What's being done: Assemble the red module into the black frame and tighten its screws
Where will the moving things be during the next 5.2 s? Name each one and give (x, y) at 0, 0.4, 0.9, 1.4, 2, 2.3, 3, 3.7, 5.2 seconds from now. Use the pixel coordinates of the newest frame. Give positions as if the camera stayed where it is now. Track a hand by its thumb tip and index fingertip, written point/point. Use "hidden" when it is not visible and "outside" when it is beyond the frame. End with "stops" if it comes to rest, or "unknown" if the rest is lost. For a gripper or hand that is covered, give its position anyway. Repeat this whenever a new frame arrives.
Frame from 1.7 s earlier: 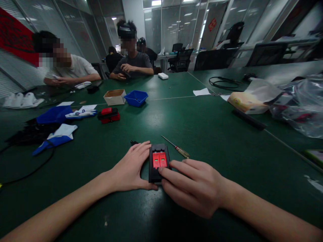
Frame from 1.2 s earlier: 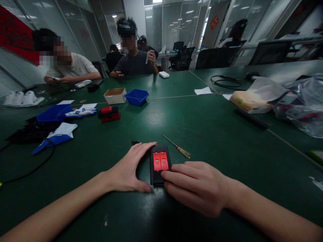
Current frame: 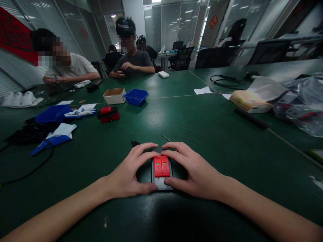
red and gray module with black frame: (162, 170) (162, 172) (160, 168) (160, 174) (158, 190) (160, 207) (159, 200) (152, 157) (156, 164)
small black bracket: (135, 143) (135, 143) (135, 143) (135, 143) (135, 143) (135, 143) (132, 144) (174, 155) (155, 171)
left hand: (157, 191)/(161, 155) (156, 185)/(160, 162) (145, 176)/(152, 170) (141, 168)/(157, 161) (154, 207)/(165, 170) (154, 216)/(171, 190) (152, 213)/(166, 181) (156, 167)/(153, 149) (161, 178)/(156, 151)
right hand: (166, 181)/(161, 156) (166, 188)/(163, 163) (170, 193)/(164, 151) (172, 188)/(165, 170) (175, 171)/(166, 159) (153, 162)/(151, 154) (140, 144)/(140, 145) (181, 151)/(179, 148) (164, 167)/(164, 169)

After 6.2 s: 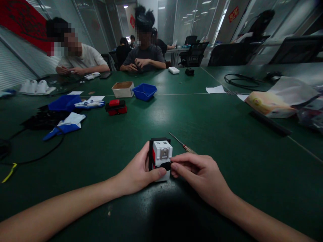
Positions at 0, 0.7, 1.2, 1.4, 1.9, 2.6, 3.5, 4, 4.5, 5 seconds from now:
red and gray module with black frame: (161, 157) (162, 155) (162, 154) (161, 154) (161, 153) (162, 154) (160, 155) (160, 155) (160, 154) (156, 152)
small black bracket: (165, 166) (166, 167) (166, 170) (166, 167) (164, 165) (165, 165) (161, 157) (162, 158) (161, 157) (157, 153)
left hand: (168, 173)/(166, 146) (169, 172)/(167, 144) (168, 176)/(167, 144) (168, 172)/(166, 143) (167, 167)/(166, 143) (169, 169)/(166, 145) (167, 162)/(164, 144) (168, 164)/(165, 145) (167, 161)/(164, 146) (164, 155)/(160, 146)
right hand: (171, 167)/(168, 164) (174, 168)/(165, 171) (176, 171)/(165, 173) (175, 169)/(165, 171) (174, 166)/(164, 167) (173, 167)/(168, 168) (174, 165)/(167, 161) (177, 166)/(168, 160) (175, 166)/(168, 161) (187, 149)/(184, 141)

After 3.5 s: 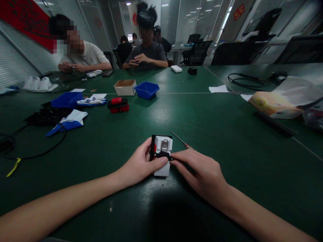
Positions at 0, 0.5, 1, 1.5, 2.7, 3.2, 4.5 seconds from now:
red and gray module with black frame: (162, 153) (162, 153) (162, 152) (158, 150) (151, 139) (152, 139) (150, 136)
small black bracket: (164, 155) (164, 156) (163, 155) (159, 151) (153, 141) (154, 142) (154, 145)
screwdriver: (185, 145) (185, 145) (185, 145) (185, 143) (186, 155) (184, 161) (183, 165)
left hand: (169, 160)/(166, 142) (170, 163)/(167, 144) (169, 159)/(166, 144) (166, 153)/(162, 144) (158, 143)/(154, 135) (159, 144)/(154, 135) (158, 147)/(150, 128)
right hand: (176, 163)/(169, 159) (179, 164)/(170, 159) (177, 164)/(170, 159) (189, 148)/(186, 140) (195, 165)/(187, 157) (196, 174)/(186, 168) (191, 176)/(186, 173)

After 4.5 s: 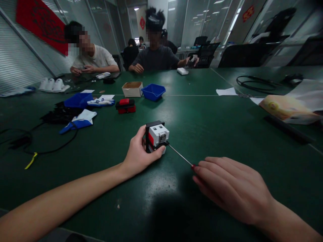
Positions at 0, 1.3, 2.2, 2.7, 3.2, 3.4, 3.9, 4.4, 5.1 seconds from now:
red and gray module with black frame: (157, 136) (156, 134) (158, 135) (158, 135) (158, 134) (159, 134) (160, 135) (160, 135) (164, 135)
screwdriver: (192, 166) (190, 158) (181, 163) (181, 163) (183, 160) (178, 163) (181, 163) (184, 163) (189, 169)
left hand: (165, 147)/(157, 128) (163, 141)/(157, 127) (164, 141)/(158, 129) (165, 142)/(159, 130) (164, 141)/(158, 128) (164, 141)/(158, 128) (165, 142)/(158, 129) (165, 142)/(159, 129) (165, 147)/(160, 131)
right hand: (200, 178)/(194, 174) (198, 167)/(196, 161) (192, 179)/(181, 174) (194, 178)/(182, 175) (193, 173)/(186, 168) (197, 177)/(182, 171) (197, 177)/(184, 170) (190, 178)/(187, 173) (195, 182)/(189, 174)

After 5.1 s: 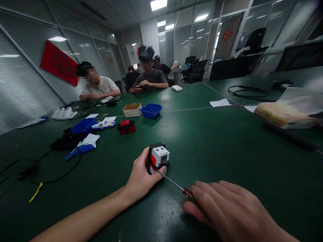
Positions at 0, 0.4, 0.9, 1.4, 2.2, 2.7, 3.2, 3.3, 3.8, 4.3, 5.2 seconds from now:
red and gray module with black frame: (158, 157) (141, 150) (94, 146) (92, 148) (89, 152) stops
screwdriver: (186, 192) (190, 172) (185, 153) (188, 143) (192, 140) (195, 149) stops
black rectangular frame: (127, 126) (127, 126) (127, 126) (127, 126) (138, 135) (168, 165) (168, 165) (168, 165) (178, 173) (168, 155) (165, 170)
red module: (127, 128) (127, 128) (127, 128) (127, 128) (127, 128) (127, 128) (128, 127) (135, 140) (164, 164) (168, 169) (166, 162)
left hand: (165, 167)/(159, 150) (143, 158)/(139, 141) (96, 152)/(96, 139) (110, 142)/(106, 128) (138, 124)/(140, 133) (152, 135)/(150, 132) (132, 126)/(127, 123) (138, 136)/(134, 131) (169, 179)/(163, 151) (175, 185)/(160, 145) (172, 177)/(161, 148)
right hand: (191, 207)/(188, 197) (201, 183)/(192, 175) (190, 156)/(185, 154) (192, 142)/(189, 141) (194, 142)/(192, 142) (194, 145)/(192, 146) (193, 144)/(192, 146) (192, 145)/(190, 146) (178, 159)/(175, 157) (182, 172)/(172, 166) (180, 181)/(173, 168)

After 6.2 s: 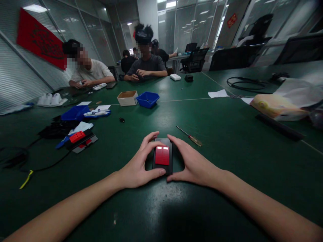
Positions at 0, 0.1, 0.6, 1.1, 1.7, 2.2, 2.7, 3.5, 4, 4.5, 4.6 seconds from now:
black rectangular frame: (163, 165) (162, 165) (157, 164) (160, 164) (155, 158) (157, 156) (155, 175) (155, 162) (161, 152) (161, 154) (160, 155)
red module: (162, 156) (160, 155) (152, 157) (153, 160) (155, 165) (154, 170) (149, 186) (151, 172) (161, 164) (156, 167) (154, 167)
small black bracket: (122, 120) (122, 120) (122, 120) (122, 120) (122, 120) (122, 120) (124, 118) (122, 119) (164, 131) (171, 183) (169, 188)
left hand: (165, 171)/(165, 145) (162, 172)/(165, 146) (155, 173)/(160, 153) (157, 177)/(161, 155) (152, 160)/(161, 150) (160, 183)/(160, 151) (147, 206)/(154, 170) (152, 192)/(158, 160) (161, 178)/(164, 149) (160, 194)/(165, 147) (161, 192)/(165, 148)
right hand: (168, 180)/(166, 136) (168, 176)/(168, 136) (165, 169)/(163, 138) (166, 170)/(160, 146) (167, 166)/(163, 149) (165, 135)/(163, 134) (124, 120)/(127, 117) (123, 118)/(125, 116) (166, 132)/(166, 133) (180, 178)/(182, 179) (175, 186)/(177, 187)

